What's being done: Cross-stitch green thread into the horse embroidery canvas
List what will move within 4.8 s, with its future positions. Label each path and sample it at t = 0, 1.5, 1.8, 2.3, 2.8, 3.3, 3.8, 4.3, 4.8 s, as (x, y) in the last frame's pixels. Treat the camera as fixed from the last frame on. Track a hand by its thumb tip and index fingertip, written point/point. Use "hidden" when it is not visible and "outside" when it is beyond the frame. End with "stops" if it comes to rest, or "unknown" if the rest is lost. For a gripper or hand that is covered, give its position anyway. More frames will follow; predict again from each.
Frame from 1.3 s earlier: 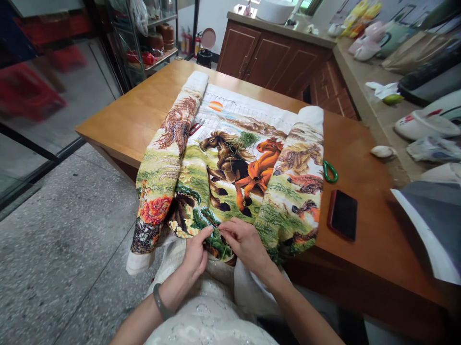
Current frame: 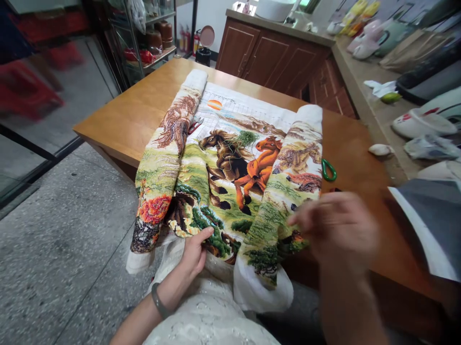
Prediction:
needle with green thread: hidden (215, 226) (214, 226) (212, 222) (236, 221) (254, 220) (217, 225) stops
left hand: (212, 227)/(203, 213) (211, 225)/(206, 220) (211, 225)/(207, 225) (211, 227)/(206, 217) (211, 224)/(207, 221) (209, 223)/(206, 214) (210, 226)/(207, 222) stops

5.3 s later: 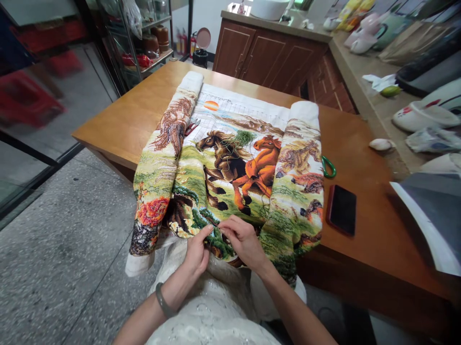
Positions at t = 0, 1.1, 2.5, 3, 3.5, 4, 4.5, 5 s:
needle with green thread: (217, 227) (217, 227) (216, 226) (211, 222) (315, 211) (217, 228) stops
left hand: (211, 225)/(207, 223) (211, 225)/(207, 224) (211, 225)/(208, 222) (211, 227)/(208, 223) (211, 224)/(205, 214) (210, 226)/(206, 216) (210, 225)/(207, 223) (210, 226)/(206, 223)
right hand: (222, 226)/(215, 232) (222, 228)/(215, 233) (219, 225)/(215, 231) (213, 217)/(212, 226) (344, 187)/(333, 199) (221, 231)/(213, 235) stops

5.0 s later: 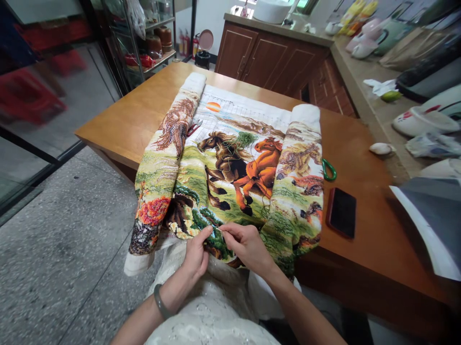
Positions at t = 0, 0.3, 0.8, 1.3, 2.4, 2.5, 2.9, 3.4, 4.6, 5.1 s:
needle with green thread: (218, 228) (217, 228) (215, 227) (217, 228) (277, 248) (286, 251) (217, 227) (216, 226) (215, 226) (210, 223)
left hand: (210, 226)/(206, 224) (210, 226)/(207, 220) (210, 226)/(205, 221) (210, 226)/(206, 222) (211, 226)/(203, 211) (212, 226)/(204, 211) (211, 226)/(207, 219) (211, 226)/(207, 224) stops

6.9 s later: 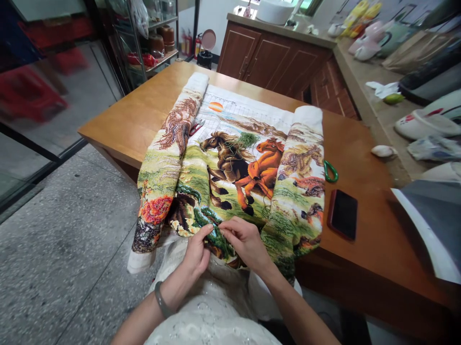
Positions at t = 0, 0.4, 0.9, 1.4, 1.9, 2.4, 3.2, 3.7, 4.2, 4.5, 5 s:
needle with green thread: (218, 227) (216, 227) (216, 228) (216, 228) (214, 224) (290, 247) (217, 226) (217, 227) (217, 226) (216, 226) (208, 222)
left hand: (212, 225)/(209, 222) (211, 224)/(208, 223) (211, 223)/(208, 225) (212, 226)/(209, 225) (213, 227)/(208, 224) (211, 224)/(204, 210) (210, 224)/(208, 218) (211, 224)/(207, 222) (211, 224)/(207, 215) (211, 224)/(206, 220) (211, 227)/(206, 223)
right hand: (222, 228)/(216, 233) (222, 228)/(214, 232) (222, 229)/(213, 233) (221, 226)/(215, 233) (224, 226)/(218, 233) (258, 221)/(248, 225) (222, 229)/(213, 234) (223, 227)/(215, 231) (221, 224)/(214, 230) (221, 224)/(214, 231) (213, 221)/(207, 228)

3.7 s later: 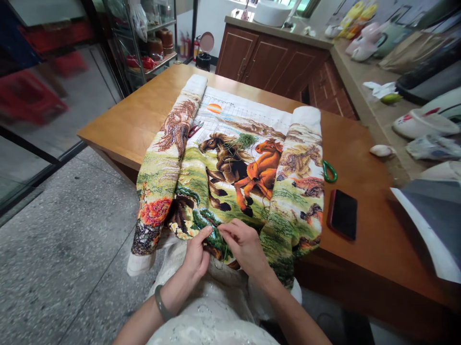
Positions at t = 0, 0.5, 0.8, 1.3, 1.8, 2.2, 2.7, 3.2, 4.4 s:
needle with green thread: (217, 228) (216, 228) (216, 227) (208, 223) (333, 195) (215, 229) (214, 228) (216, 228) (276, 246)
left hand: (211, 225)/(206, 223) (210, 225)/(207, 216) (210, 225)/(206, 222) (210, 228)/(206, 224) (209, 225)/(203, 212) (210, 227)/(206, 216) (209, 227)/(206, 218) (210, 226)/(207, 224) (209, 225)/(205, 213)
right hand: (223, 228)/(215, 232) (221, 225)/(214, 232) (220, 225)/(214, 232) (212, 223)/(207, 230) (350, 182)/(345, 195) (222, 231)/(213, 235) (220, 230)/(212, 236) (222, 227)/(214, 233) (271, 229)/(264, 229)

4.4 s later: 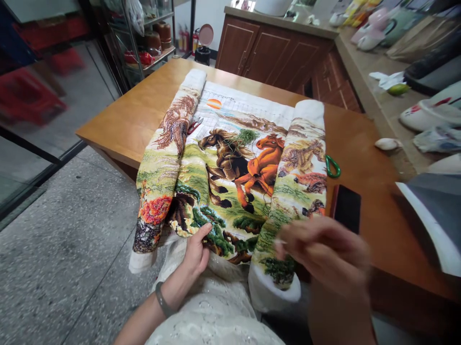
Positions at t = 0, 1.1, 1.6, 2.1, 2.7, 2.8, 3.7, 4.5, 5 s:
needle with green thread: (277, 243) (295, 214) (312, 220) (341, 231) (222, 214) (224, 215) (227, 223) (217, 226) (217, 226)
left hand: (210, 223)/(206, 211) (210, 223)/(207, 209) (208, 221)/(204, 212) (208, 220)/(203, 217) (212, 222)/(208, 214) (211, 223)/(208, 216) (211, 224)/(205, 215) (211, 225)/(204, 223) (211, 225)/(204, 220)
right hand: (272, 226)/(266, 227) (297, 214)/(296, 223) unknown

